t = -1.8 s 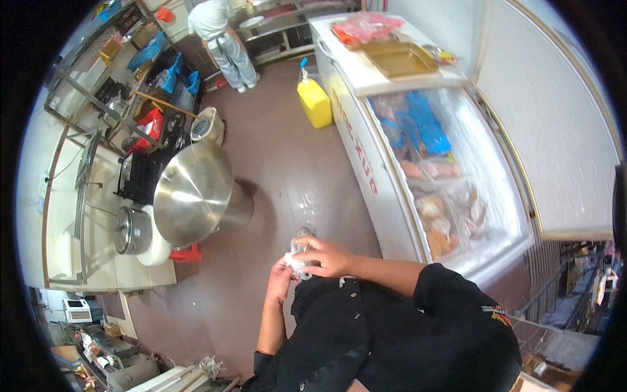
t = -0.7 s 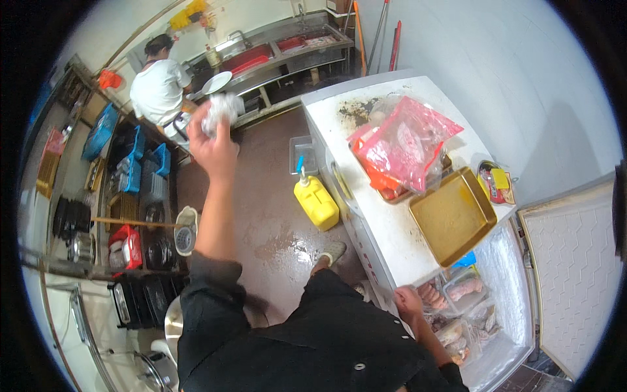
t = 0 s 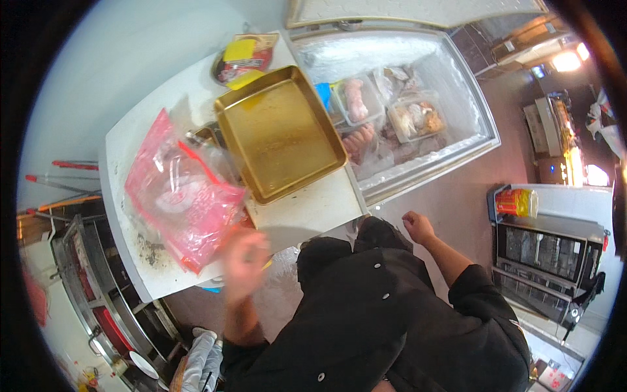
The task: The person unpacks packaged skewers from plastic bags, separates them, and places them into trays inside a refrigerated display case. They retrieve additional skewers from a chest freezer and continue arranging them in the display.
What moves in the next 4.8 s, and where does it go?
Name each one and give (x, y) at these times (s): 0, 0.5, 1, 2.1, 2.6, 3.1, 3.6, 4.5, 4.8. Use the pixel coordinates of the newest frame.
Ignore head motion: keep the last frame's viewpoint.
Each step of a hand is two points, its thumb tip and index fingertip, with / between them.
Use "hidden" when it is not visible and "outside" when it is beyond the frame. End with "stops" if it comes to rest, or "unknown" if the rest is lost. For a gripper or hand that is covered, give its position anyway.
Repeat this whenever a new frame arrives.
white plastic basket with pink meat: (357, 100) (357, 100) (357, 100) (357, 100) (357, 100) (359, 99) (364, 111) (358, 100) (358, 101)
left hand: (253, 244)/(253, 239) (367, 185)/(365, 177) (363, 192)/(359, 184) (368, 189)/(362, 181) (371, 189)/(362, 181) (371, 189)/(362, 183) (370, 190)/(361, 183) (367, 195)/(358, 187) (365, 197)/(356, 189)
right hand: (406, 220)/(405, 218) (429, 146)/(428, 146) (394, 132)/(406, 126) (364, 158)/(363, 159) (346, 184)/(345, 185) (370, 110)/(378, 104) (387, 123)/(389, 125) (375, 109)/(377, 110) (373, 111)/(376, 108)

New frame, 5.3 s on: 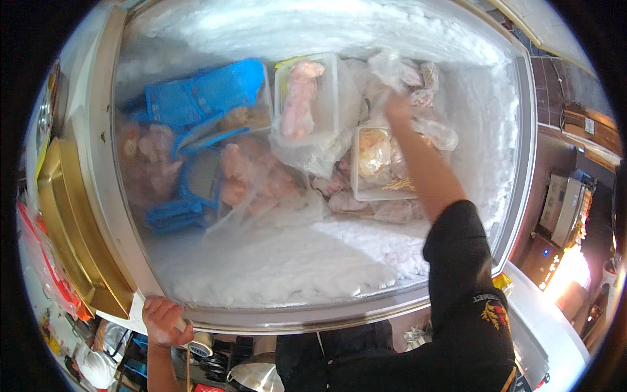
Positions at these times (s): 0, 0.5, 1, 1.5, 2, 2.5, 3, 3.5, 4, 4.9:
printed plastic bag of frozen skewers: (403, 78) (461, 93) (405, 77) stops
clear plastic bag with handles: (431, 131) (431, 131) (407, 122) (427, 127) (439, 261) (346, 346) outside outside (300, 391) (279, 339)
bunch of raw meat skewers: hidden hidden hidden (415, 126) (420, 227) (325, 343) (355, 366) (355, 387) (324, 386) (316, 312)
left hand: (190, 324)/(180, 311) (191, 322)/(181, 308) (189, 322)/(177, 309) (187, 321)/(177, 309) (225, 295)/(206, 270) (316, 296)/(324, 263) (282, 298)/(334, 289) (277, 361)/(325, 333) (230, 368)/(271, 355) (223, 328)/(201, 300)
right hand: (390, 100)/(395, 100) (495, 105)/(489, 103) (428, 135)/(432, 124) (466, 132)/(470, 121) (490, 245)/(528, 219) (443, 345)/(474, 360) (532, 308)/(559, 321) (483, 331)/(473, 346) (305, 372)/(304, 346) (312, 331)/(320, 311)

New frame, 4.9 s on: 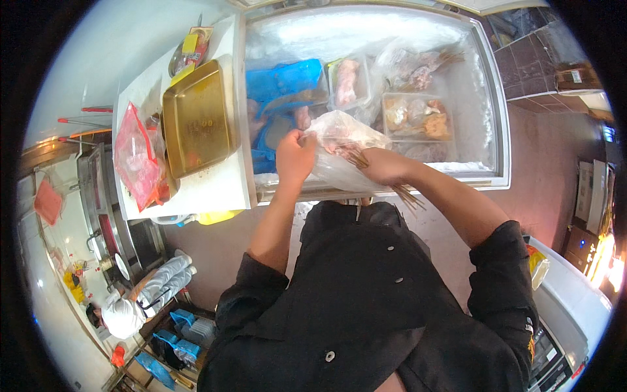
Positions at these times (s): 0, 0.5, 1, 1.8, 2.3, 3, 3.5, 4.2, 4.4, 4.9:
clear plastic bag with handles: (342, 149) (360, 152) (382, 178) (513, 193) (545, 197) (586, 197) (599, 197) (606, 220) (604, 238) (595, 278)
bunch of raw meat skewers: (362, 162) (368, 162) (404, 185) (504, 209) (537, 221) (585, 216) (596, 215) (600, 232) (600, 244) (588, 290)
left hand: (315, 135)/(304, 131) (340, 115)/(333, 115) (378, 140)/(389, 115) (528, 169)/(528, 171) (557, 184)/(556, 176) (590, 188)/(588, 193) (605, 188)/(603, 191) (609, 218)/(611, 215) (605, 237)/(607, 235) (601, 270)/(601, 270)
right hand: (360, 171)/(365, 169) (387, 183)/(387, 176) (424, 211)/(424, 199) (508, 224)/(515, 208) (542, 230)/(545, 225) (584, 231)/(588, 222) (594, 226)/(597, 225) (599, 237)/(599, 238) (597, 250)/(597, 250) (588, 288)/(586, 289)

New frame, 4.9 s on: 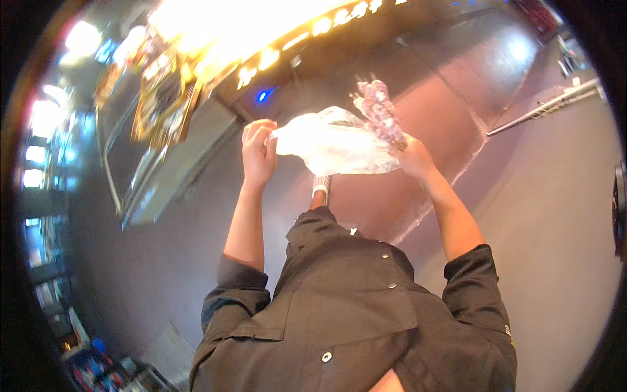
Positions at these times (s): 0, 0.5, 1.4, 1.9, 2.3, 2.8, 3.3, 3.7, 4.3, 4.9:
clear plastic bag with handles: (331, 143) (410, 50) outside (504, 4) outside outside outside outside outside outside
bunch of raw meat skewers: (382, 118) (496, 70) outside outside outside outside outside outside outside outside
left hand: (274, 136)/(273, 136) (378, 23)/(369, 24) outside outside/(498, 0) outside outside outside outside outside outside
right hand: (389, 146)/(393, 147) (487, 65)/(480, 65) outside outside/(496, 2) outside outside outside outside outside outside

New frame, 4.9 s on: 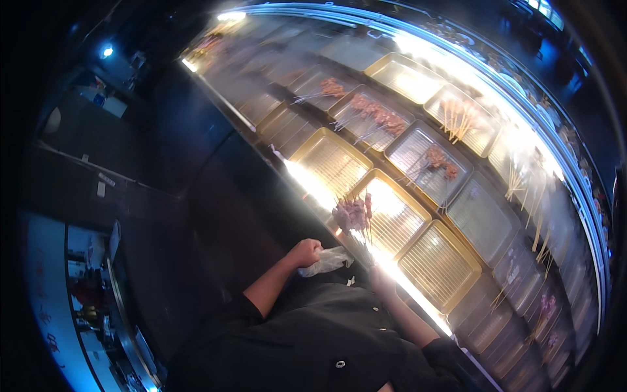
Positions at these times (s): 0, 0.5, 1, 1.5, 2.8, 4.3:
clear plastic bag with handles: (327, 261) (338, 243) (348, 238) (368, 259) (412, 336) (456, 361)
bunch of raw meat skewers: (357, 221) (333, 214) (329, 218) (387, 230) (534, 296) (560, 353)
left hand: (318, 258)/(321, 252) (327, 223)/(339, 214) (320, 210)/(328, 209) (373, 237)/(380, 228) (411, 331)/(411, 321) (460, 354)/(459, 350)
right hand: (371, 269)/(373, 277) (357, 256)/(362, 264) (354, 261)/(357, 266) (385, 275)/(381, 281) (519, 311)/(513, 314) (551, 368)/(543, 371)

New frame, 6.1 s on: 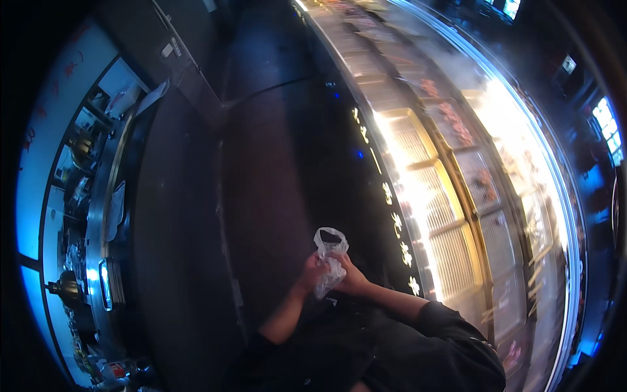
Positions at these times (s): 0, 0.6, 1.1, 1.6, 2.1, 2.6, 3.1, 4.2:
clear plastic bag with handles: (329, 263) (260, 140) (236, 86) (235, 91) (239, 67) (239, 35) (236, 42) (200, 23)
left hand: (324, 261)/(326, 254) (256, 142)/(265, 139) (232, 88)/(236, 87) (234, 88)/(236, 92) (238, 63)/(239, 67) (236, 34)/(234, 38) (233, 41)/(233, 45) (201, 24)/(202, 24)
right hand: (330, 282)/(331, 256) (274, 144)/(264, 141) (322, 103)/(325, 105) (304, 67)/(306, 69) (294, 38)/(295, 40) (292, 33)/(293, 32) (267, 11)/(267, 12) (201, 20)/(199, 20)

